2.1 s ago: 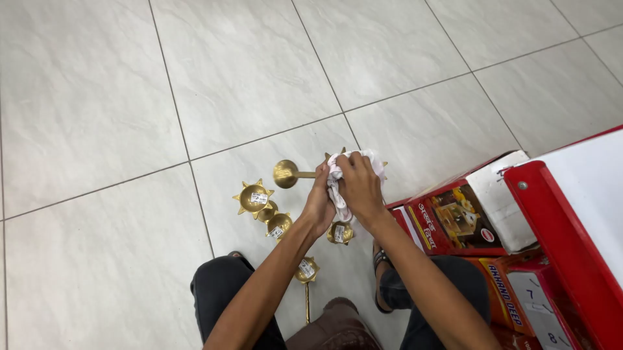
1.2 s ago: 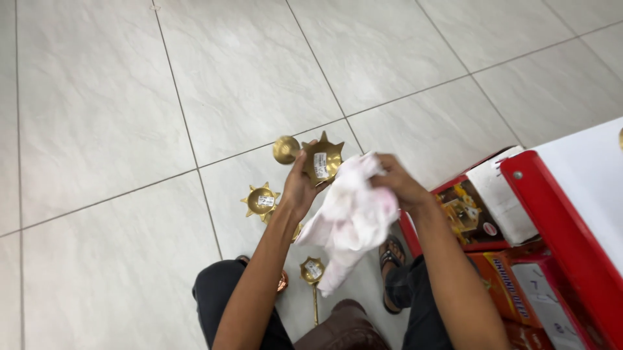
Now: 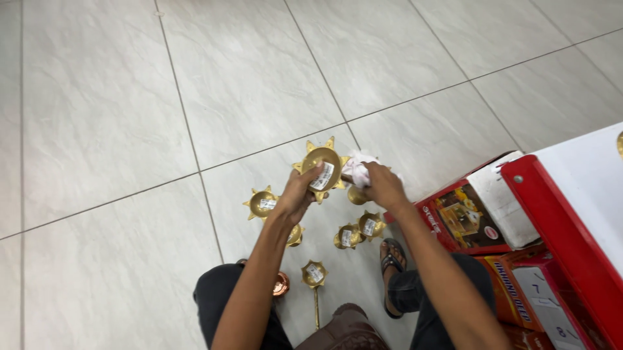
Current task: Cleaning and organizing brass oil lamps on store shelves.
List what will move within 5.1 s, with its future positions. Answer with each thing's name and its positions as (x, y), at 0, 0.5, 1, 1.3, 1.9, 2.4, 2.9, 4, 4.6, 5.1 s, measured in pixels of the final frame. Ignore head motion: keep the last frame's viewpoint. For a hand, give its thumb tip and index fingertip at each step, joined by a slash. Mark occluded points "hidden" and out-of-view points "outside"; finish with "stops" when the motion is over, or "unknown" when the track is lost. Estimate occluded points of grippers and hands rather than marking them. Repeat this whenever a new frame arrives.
tall brass star-rimmed oil lamp: (329, 175) (329, 176) (287, 168) (302, 172) (290, 165) (315, 177) (293, 189) (321, 172) (301, 181) (286, 178)
pale pink-white cleaning cloth: (359, 170) (339, 191) (321, 212) (338, 181) (325, 196) (358, 160) (332, 175) (343, 175) (329, 203) (323, 207)
left hand: (323, 163)/(329, 169) (314, 152)/(323, 148) (277, 146)/(283, 137) (306, 158)/(304, 150) (286, 152)/(288, 139) (327, 176)/(322, 169) (329, 188)/(333, 173) (340, 173)/(342, 168) (296, 151)/(296, 150) (275, 147)/(278, 162)
right hand: (361, 189)/(364, 163) (328, 201)/(333, 185) (334, 222)/(321, 207) (355, 183)/(345, 158) (343, 213)/(325, 184) (355, 172)/(368, 150) (335, 187)/(339, 172) (329, 199)/(338, 170) (320, 223)/(333, 203) (315, 239)/(320, 208)

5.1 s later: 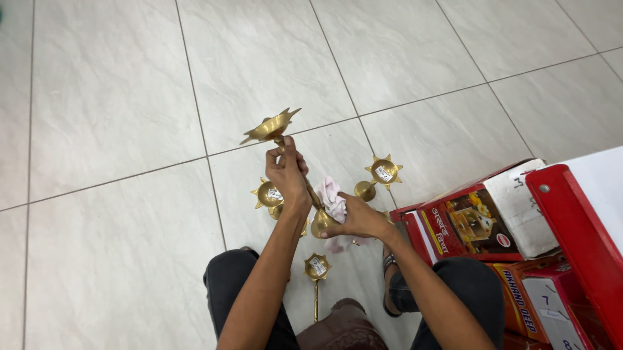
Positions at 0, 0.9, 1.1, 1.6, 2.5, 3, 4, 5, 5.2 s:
tall brass star-rimmed oil lamp: (297, 170) (293, 169) (297, 170) (285, 162) (386, 146) outside outside outside outside
pale pink-white cleaning cloth: (333, 201) (332, 202) (341, 194) (344, 222) (345, 206) stops
left hand: (288, 138)/(290, 154) (279, 135)/(290, 155) (273, 132)/(283, 154) (267, 136)/(281, 147) (383, 170)/(382, 154) outside (595, 189)/(606, 162) (604, 176)/(604, 160) (606, 176)/(603, 161)
right hand: (322, 234)/(329, 202) (339, 218)/(334, 201) (335, 206)/(336, 197) (340, 210)/(346, 196) (382, 174)/(381, 158) outside outside outside outside

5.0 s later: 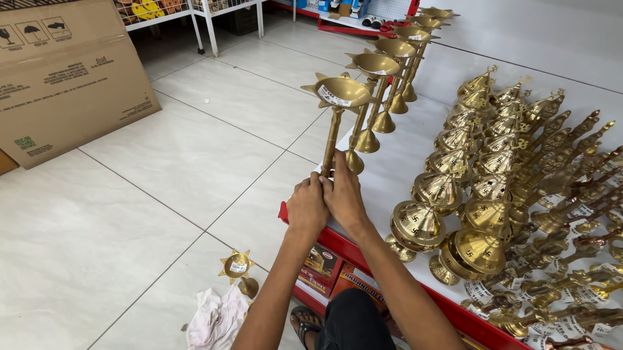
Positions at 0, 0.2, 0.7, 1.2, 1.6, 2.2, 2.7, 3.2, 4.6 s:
tall brass star-rimmed oil lamp: (332, 139) (332, 139) (344, 182) stops
tall brass star-rimmed oil lamp: outside outside outside outside outside outside (109, 314) (105, 331) (113, 310)
pale pink-white cleaning cloth: (218, 318) (218, 318) (218, 318) (218, 318) (218, 318) (236, 314) (168, 281) (118, 330) (179, 320)
left hand: (324, 190)/(317, 182) (325, 190)/(317, 183) (302, 195)/(287, 160) (169, 339)/(157, 304) outside outside (63, 333)/(105, 300) (101, 315)/(121, 283) (117, 296)/(130, 276)
right hand: (325, 177)/(331, 151) (325, 178)/(331, 151) (308, 194)/(318, 163) (175, 333)/(156, 302) (200, 334)/(188, 310) (239, 347)/(226, 336) (189, 249)/(186, 252) (133, 319)/(120, 303) (174, 309)/(168, 300)

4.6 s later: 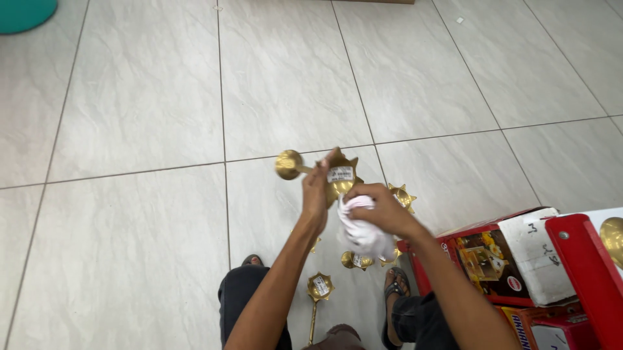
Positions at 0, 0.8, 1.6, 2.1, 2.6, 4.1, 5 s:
tall brass star-rimmed oil lamp: (321, 172) (321, 178) (342, 168) (304, 164) (299, 173) (318, 185) (331, 191)
pale pink-white cleaning cloth: (364, 228) (357, 210) (343, 239) (333, 226) (371, 191) (341, 223) (350, 208)
left hand: (326, 162)/(338, 152) (292, 155)/(309, 151) (331, 166)/(348, 174) (289, 148)/(305, 156) (271, 152)/(294, 160) (303, 153)/(319, 159) (317, 159)/(340, 169)
right hand: (352, 207)/(351, 196) (348, 207)/(350, 182) (341, 214)/(342, 192) (336, 226)/(335, 189) (370, 201)/(375, 171) (327, 239)/(324, 207) (334, 218)/(340, 189)

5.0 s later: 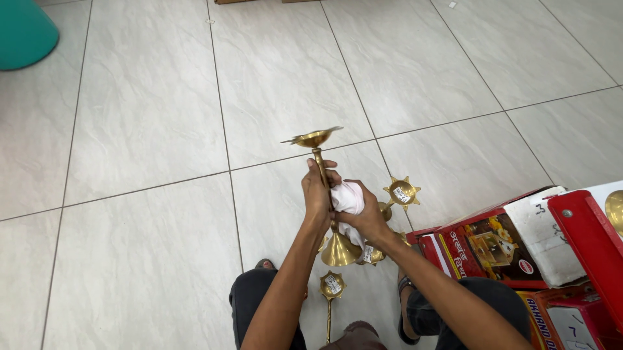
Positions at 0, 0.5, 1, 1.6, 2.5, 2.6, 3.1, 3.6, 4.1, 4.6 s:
tall brass star-rimmed oil lamp: (325, 190) (294, 184) (302, 166) (305, 203) (315, 196) (338, 204) (438, 229) outside outside outside
pale pink-white cleaning cloth: (348, 204) (331, 210) (370, 202) (351, 219) (365, 249) stops
left hand: (309, 158)/(333, 166) (266, 157)/(287, 167) (301, 163)/(304, 162) (339, 202)/(341, 193) (329, 197)/(325, 182) (352, 205)/(348, 187) (431, 237)/(431, 204) outside outside outside
right hand: (332, 216)/(336, 187) (322, 242)/(324, 192) (377, 184)/(372, 165) (352, 205)/(343, 183) (344, 229)/(348, 202) (346, 233)/(348, 211) (432, 248)/(435, 234) outside outside outside

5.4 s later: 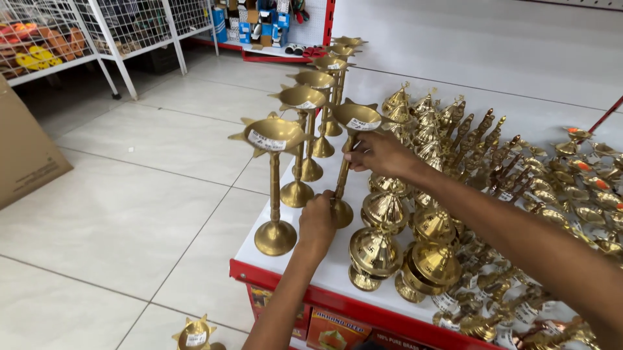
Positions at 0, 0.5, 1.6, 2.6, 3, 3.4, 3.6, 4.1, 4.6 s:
tall brass star-rimmed oil lamp: (346, 163) (357, 161) (366, 122) (374, 99) (369, 94) (370, 89) stops
left hand: (328, 210)/(332, 196) (335, 208)/(339, 195) (348, 171)/(354, 153) (358, 150)/(360, 132) (360, 149)/(356, 128) (367, 142)/(358, 122) (367, 141)/(357, 119) (358, 142)/(357, 115) (366, 165)/(365, 131)
right hand: (346, 154)/(350, 151) (357, 150)/(362, 144) (365, 108)/(372, 106) (375, 84)/(380, 86) (370, 94)/(376, 84) (365, 113)/(365, 91) (367, 110)/(367, 87) (368, 124)/(372, 98) (383, 168)/(374, 125)

